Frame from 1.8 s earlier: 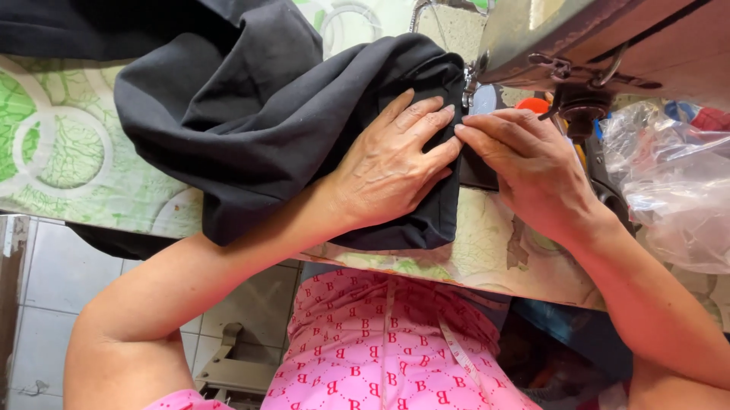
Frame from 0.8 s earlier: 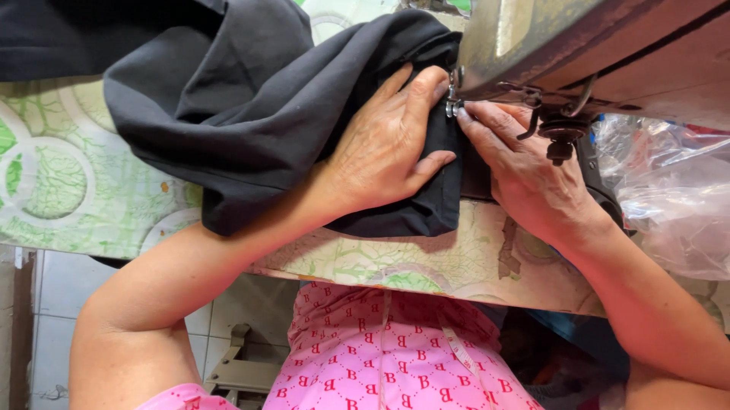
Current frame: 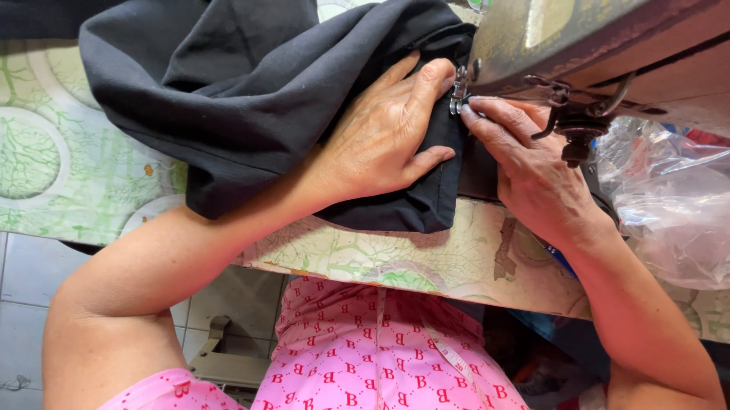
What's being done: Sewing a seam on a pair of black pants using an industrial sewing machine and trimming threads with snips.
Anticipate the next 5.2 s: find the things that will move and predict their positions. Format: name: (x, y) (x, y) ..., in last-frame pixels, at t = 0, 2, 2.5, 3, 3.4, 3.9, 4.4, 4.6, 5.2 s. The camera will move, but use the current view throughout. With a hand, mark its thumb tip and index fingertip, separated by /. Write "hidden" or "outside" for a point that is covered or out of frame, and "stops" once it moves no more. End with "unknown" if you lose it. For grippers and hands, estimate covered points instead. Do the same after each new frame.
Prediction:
black pants: (274, 97) (275, 94) (258, 94) (247, 149) (258, 146) (265, 143) (269, 142) (275, 131) (281, 125)
left hand: (455, 156)/(453, 74) (450, 160)/(443, 97) (414, 167)/(412, 163) (387, 232)/(380, 240) (419, 263)/(401, 265) (434, 284)/(426, 283) (421, 271)/(427, 288) (449, 297)/(436, 278) (428, 278)/(412, 238)

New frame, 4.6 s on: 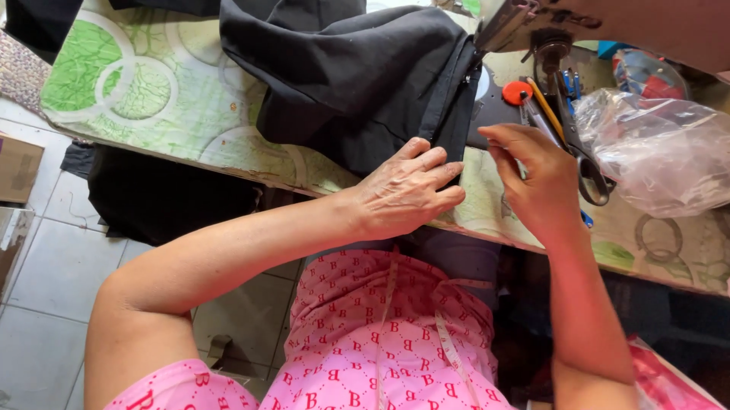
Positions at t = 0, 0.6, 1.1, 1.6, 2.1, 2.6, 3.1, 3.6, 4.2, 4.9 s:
left hand: (461, 212)/(450, 192) (445, 177)/(431, 157) (446, 164)/(442, 145) (460, 161)/(454, 125) (460, 153)/(442, 134) (455, 149)/(461, 99) (457, 142)/(445, 119) (455, 149)/(454, 114) (455, 145)/(452, 116) (454, 146)/(455, 120)
right hand: (491, 148)/(482, 135) (457, 176)/(449, 165) (462, 169)/(456, 166) (465, 174)/(458, 164) (471, 95)/(467, 88) (471, 94)/(468, 89) (464, 109)/(462, 99) (469, 102)/(470, 96) (463, 118)/(466, 99) (463, 115)/(468, 88)

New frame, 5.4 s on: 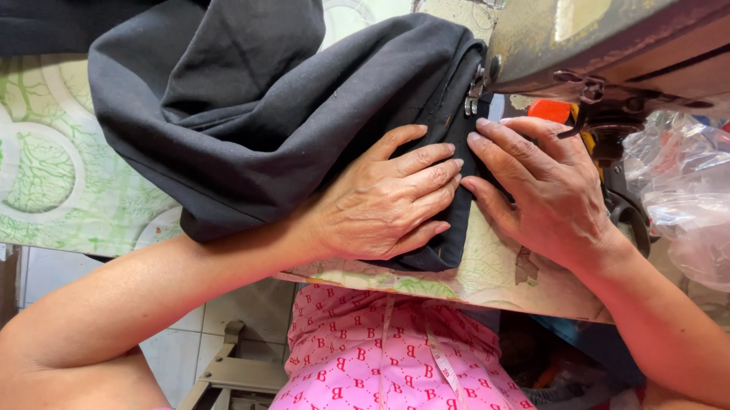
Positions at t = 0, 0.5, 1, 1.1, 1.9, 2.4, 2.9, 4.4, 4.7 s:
black pants: (285, 114) (287, 101) (298, 125) (298, 131) (309, 151) (312, 153) (309, 152) (287, 112) (290, 103)
left hand: (453, 226)/(454, 184) (455, 208)/(455, 168) (464, 279)/(431, 274) (453, 278)/(437, 286) (451, 303)/(440, 288) (445, 296)/(442, 284) (441, 288)/(442, 284) (442, 223)/(451, 196) (443, 208)/(454, 182)
right hand: (465, 173)/(472, 139) (470, 158)/(476, 121) (482, 173)/(467, 166) (475, 172)/(467, 165) (459, 200)/(464, 170) (454, 211)/(463, 168) (446, 236)/(462, 171) (449, 230)/(466, 161) (452, 215)/(468, 150)

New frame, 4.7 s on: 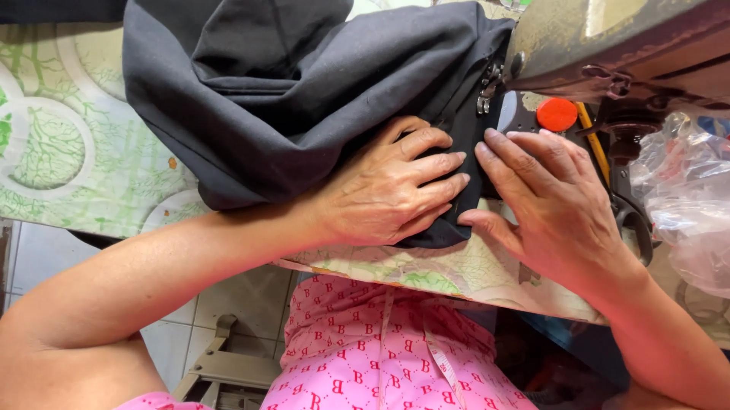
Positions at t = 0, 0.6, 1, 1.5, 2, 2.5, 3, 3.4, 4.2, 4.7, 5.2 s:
black pants: (308, 93) (324, 74) (319, 90) (327, 100) (329, 101) (324, 104) (320, 94) (319, 85) (326, 59) (326, 55) (341, 140)
left hand: (454, 205)/(466, 179) (462, 174)/(472, 153) (470, 218)/(441, 222) (472, 235)/(457, 240) (472, 239)/(463, 247) (479, 241)/(462, 255) (463, 240)/(465, 188) (463, 233)/(462, 186) (475, 181)/(469, 143) (452, 119)/(439, 116) (459, 285)/(454, 288)
right hand: (461, 212)/(481, 148) (468, 186)/(486, 124) (477, 176)/(478, 159) (480, 164)/(481, 157) (479, 166)/(481, 158) (472, 202)/(477, 159) (463, 211)/(478, 166) (465, 208)/(479, 164) (474, 166)/(487, 122) (481, 158)/(488, 134) (490, 162)/(487, 150)

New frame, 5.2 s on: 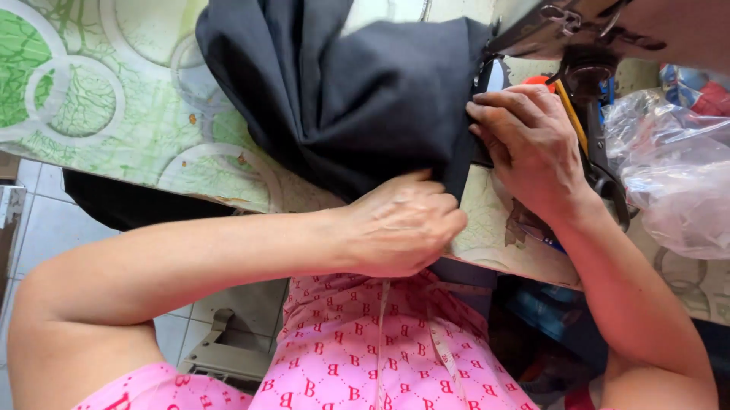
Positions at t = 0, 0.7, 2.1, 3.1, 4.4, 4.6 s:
black pants: (342, 97) (337, 87) (341, 99) (344, 88) (344, 61) (345, 55)
left hand: (445, 232)/(439, 233) (448, 208)/(445, 192) (432, 195)/(419, 195) (449, 207)/(436, 188) (451, 189)/(448, 161) (451, 179)/(449, 156)
right hand: (474, 121)/(471, 110) (471, 186)/(462, 173) (451, 228)/(445, 211) (480, 164)/(461, 156) (462, 150)/(464, 127) (464, 141)/(465, 120)

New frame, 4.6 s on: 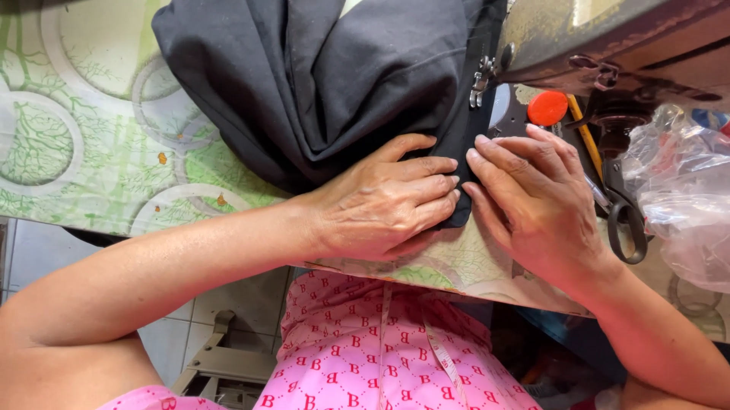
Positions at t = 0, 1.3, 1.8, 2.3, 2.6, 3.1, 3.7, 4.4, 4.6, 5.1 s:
black pants: (331, 85) (385, 118) (317, 165) (321, 189) (314, 222) (313, 188) (342, 143) (328, 183) (312, 240) (329, 220)
blue thread snips: hidden (574, 278) (574, 278) (574, 278) (574, 278) (574, 278) (574, 278) (574, 278) (574, 278) (560, 263)
left hand: (455, 225)/(452, 198) (399, 76)/(381, 18) (358, 285)/(335, 296) (236, 223)/(244, 259) (273, 279)/(284, 276) (323, 253)/(347, 212) (341, 301)/(390, 266) (431, 319)/(421, 319) (426, 401)/(415, 395) (368, 327)/(377, 342)
right hand: (469, 178)/(469, 156) (500, 162)/(487, 136) (423, 307)/(416, 232) (423, 371)/(429, 368) (468, 227)/(495, 170) (455, 242)/(460, 226) (429, 282)/(429, 248) (428, 271)/(434, 247) (451, 285)/(466, 249) (558, 270)/(552, 261)

